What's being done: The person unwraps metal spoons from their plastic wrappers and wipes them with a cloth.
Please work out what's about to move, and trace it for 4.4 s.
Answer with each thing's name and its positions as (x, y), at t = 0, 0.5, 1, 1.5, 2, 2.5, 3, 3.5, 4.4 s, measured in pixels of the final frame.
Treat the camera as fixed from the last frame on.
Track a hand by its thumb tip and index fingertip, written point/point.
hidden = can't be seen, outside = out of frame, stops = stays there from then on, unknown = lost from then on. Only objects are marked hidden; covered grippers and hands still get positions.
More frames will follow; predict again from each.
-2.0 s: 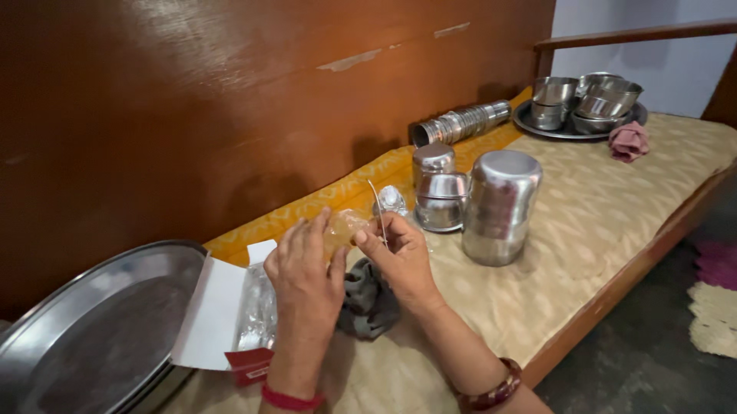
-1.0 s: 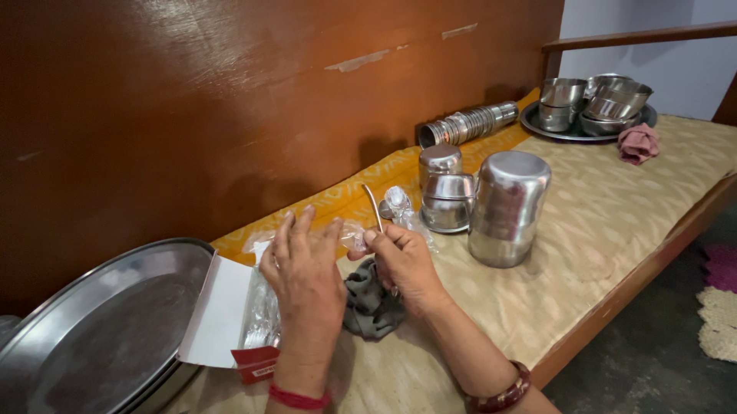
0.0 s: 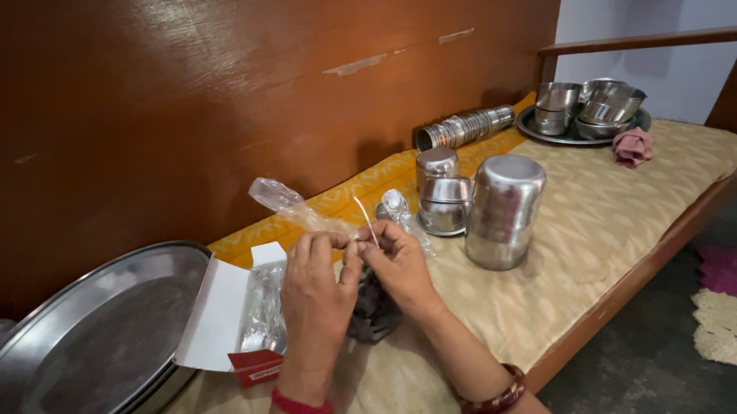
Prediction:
steel spoon: (372, 232) (374, 228) (397, 256) (356, 251) (391, 230) (379, 242) (388, 245) (385, 259) (397, 240)
clear plastic sleeve: (299, 210) (309, 221) (318, 235) (302, 237) (296, 236) (319, 242) (327, 244) (326, 244) (342, 249)
left hand: (354, 249)/(339, 243) (344, 252)/(332, 250) (336, 252)/(326, 256) (311, 246)/(300, 251) (323, 250)/(314, 255) (331, 252)/(321, 256) (330, 252)/(320, 255) (333, 252)/(323, 251) (345, 254)/(339, 246)
right hand: (364, 248)/(361, 240) (371, 238)/(366, 239) (428, 210)/(395, 221) (354, 265)/(364, 270) (375, 236)/(370, 234) (361, 249)/(355, 239) (359, 249)/(354, 240) (352, 260)/(344, 230) (363, 246)/(367, 239)

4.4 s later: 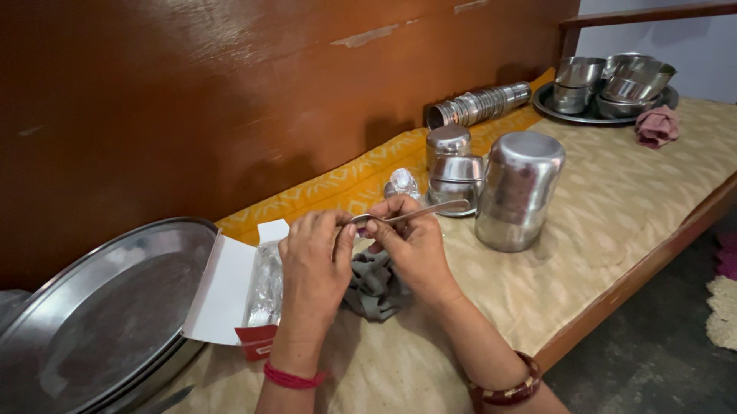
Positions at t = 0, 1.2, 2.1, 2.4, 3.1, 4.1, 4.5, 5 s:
steel spoon: (405, 216) (396, 209) (397, 216) (387, 216) (352, 253) (401, 163) (387, 162) (412, 159)
clear plastic sleeve: (350, 224) (365, 242) (370, 241) (380, 241) (352, 256) (397, 165) (381, 163) (408, 159)
left hand: (353, 229)/(347, 221) (357, 225)/(351, 223) (379, 240)/(380, 222) (378, 234)/(376, 213) (343, 207)/(332, 188) (406, 173)/(401, 178) (394, 175)/(397, 172) (376, 199)/(374, 187)
right hand: (371, 222)/(375, 215) (426, 187)/(415, 180) (417, 192)/(429, 174) (392, 201)/(400, 178) (361, 233)/(358, 195) (430, 198)/(433, 201) (416, 199)/(429, 186) (436, 181)/(437, 178)

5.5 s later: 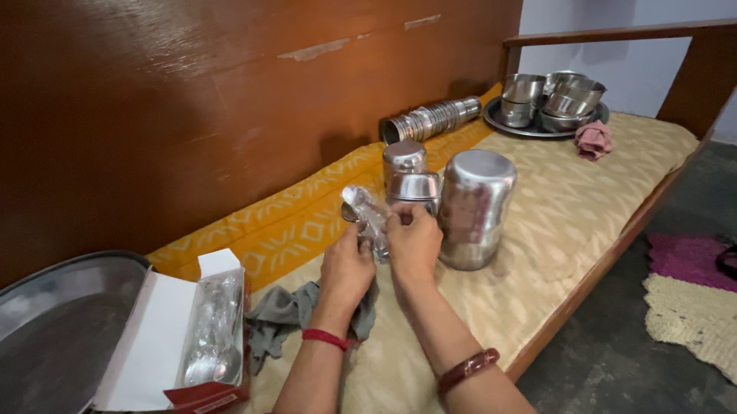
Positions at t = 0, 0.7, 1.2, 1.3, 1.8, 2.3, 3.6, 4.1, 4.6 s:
steel spoon: (370, 215) (371, 214) (348, 241) stops
clear plastic sleeve: (370, 215) (371, 213) (372, 235) stops
left hand: (366, 242)/(362, 226) (369, 244)/(366, 231) (280, 245)/(272, 230) (208, 264)/(203, 250) (115, 328)/(115, 321) (149, 345)/(154, 337) (218, 375)/(197, 364) (221, 381)/(198, 386) (180, 331)/(168, 341)
right hand: (393, 212)/(394, 210) (379, 236)/(388, 225) (336, 235)/(332, 225) (300, 245)/(294, 234) (152, 327)/(149, 316) (211, 331)/(194, 329) (223, 345)/(204, 339) (225, 354)/(217, 349) (220, 348)/(193, 340)

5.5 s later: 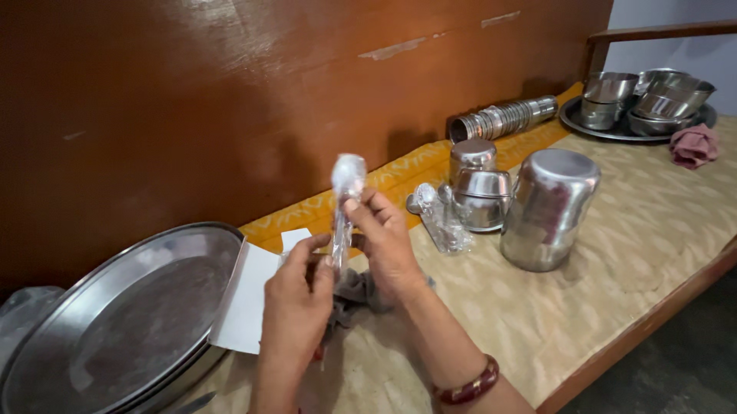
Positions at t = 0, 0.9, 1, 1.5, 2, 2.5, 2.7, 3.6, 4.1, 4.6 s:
steel spoon: (343, 215) (287, 227) (279, 223) (302, 224) (335, 222) (333, 221) (330, 223) (338, 220) (392, 208) (380, 220)
steel spoon: (343, 215) (280, 228) (273, 226) (296, 227) (333, 222) (330, 222) (326, 224) (331, 222) (389, 210) (376, 236)
clear plastic sleeve: (343, 215) (287, 226) (279, 221) (300, 223) (314, 228) (315, 229) (309, 230) (314, 227) (225, 241) (302, 278)
left hand: (329, 258)/(326, 238) (228, 246)/(221, 242) (221, 245)/(216, 244) (244, 243)/(241, 240) (274, 240)/(276, 241) (268, 240)/(272, 242) (259, 238)/(263, 242) (254, 238)/(261, 239) (141, 266)/(147, 265) (264, 292)/(261, 276)
right hand: (352, 203)/(348, 203) (372, 196)/(363, 203) (361, 205)/(357, 201) (375, 200)/(369, 193) (352, 218)/(355, 204) (378, 198)/(362, 207) (372, 205)/(359, 208) (384, 200)/(382, 197) (417, 198)/(415, 193) (413, 191)/(414, 180)

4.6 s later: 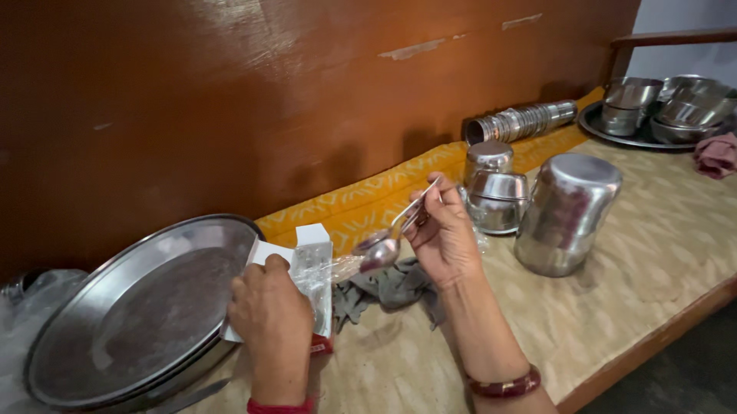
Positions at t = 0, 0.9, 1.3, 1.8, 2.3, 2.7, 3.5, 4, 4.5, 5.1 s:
steel spoon: (398, 219) (394, 214) (346, 238) (345, 238) (344, 237) (343, 236) (383, 260) (463, 242) (433, 232) (443, 219)
steel spoon: (401, 232) (402, 229) (390, 244) (372, 265) (347, 295) stops
clear plastic sleeve: (319, 273) (312, 256) (306, 258) (278, 229) (299, 258) hidden hidden hidden hidden hidden
grey cloth: (383, 287) (383, 287) (383, 287) (383, 287) (383, 287) (383, 287) (383, 287) (383, 287) (407, 281) (414, 246)
left hand: (282, 285)/(279, 269) (311, 278)/(285, 279) (299, 259)/(283, 251) (290, 259)/(263, 241) (300, 269)/(281, 266) (330, 238)/(358, 251) (382, 255)/(403, 271) (378, 253)/(380, 248) (387, 265)/(381, 261) (345, 222)/(359, 221)
right hand: (434, 191)/(434, 180) (427, 189)/(433, 183) (348, 237)/(346, 228) (349, 243)/(343, 236) (369, 223)/(365, 205) (353, 258)/(341, 244) (406, 211)/(375, 241) (473, 208)/(458, 211) (443, 211)/(430, 205) (443, 207)/(421, 200)

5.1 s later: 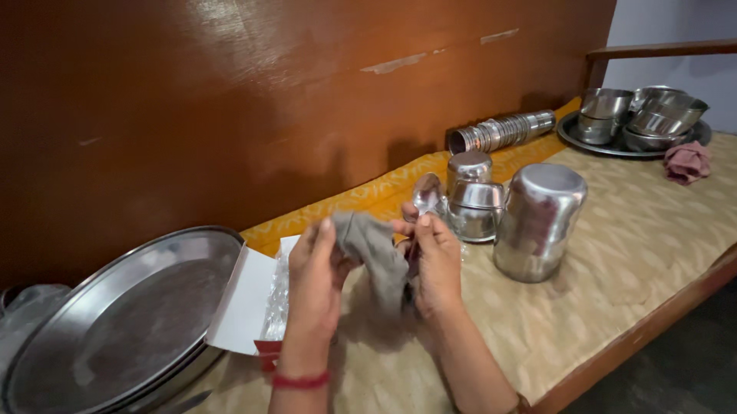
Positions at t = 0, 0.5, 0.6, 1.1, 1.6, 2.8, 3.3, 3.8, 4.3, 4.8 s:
steel spoon: (423, 224) (397, 226) (395, 227) (412, 215) (419, 215) (386, 242) (392, 238) (374, 236) (385, 226) (377, 233)
steel spoon: (313, 300) (313, 300) (313, 300) (332, 267) (343, 249) (324, 258) hidden hidden hidden (326, 308)
grey cloth: (373, 253) (356, 278) (355, 275) (374, 275) (380, 273) (355, 274) (337, 270) (355, 268) (360, 266) (339, 274)
left hand: (326, 228)/(340, 228) (319, 218)/(329, 228) (322, 215)/(337, 220) (329, 270)/(332, 266) (341, 264)/(337, 259) (320, 245)/(310, 246) (319, 233)/(318, 238) (347, 258)/(345, 252) (356, 245)/(353, 252) (303, 223)/(321, 229)
right hand: (422, 213)/(402, 206) (403, 218)/(387, 224) (399, 218)/(382, 224) (414, 216)/(405, 241) (423, 216)/(412, 241) (395, 228)/(384, 232) (395, 225)/(386, 236) (372, 242)/(367, 252) (387, 229)/(375, 240) (375, 243)/(368, 222)

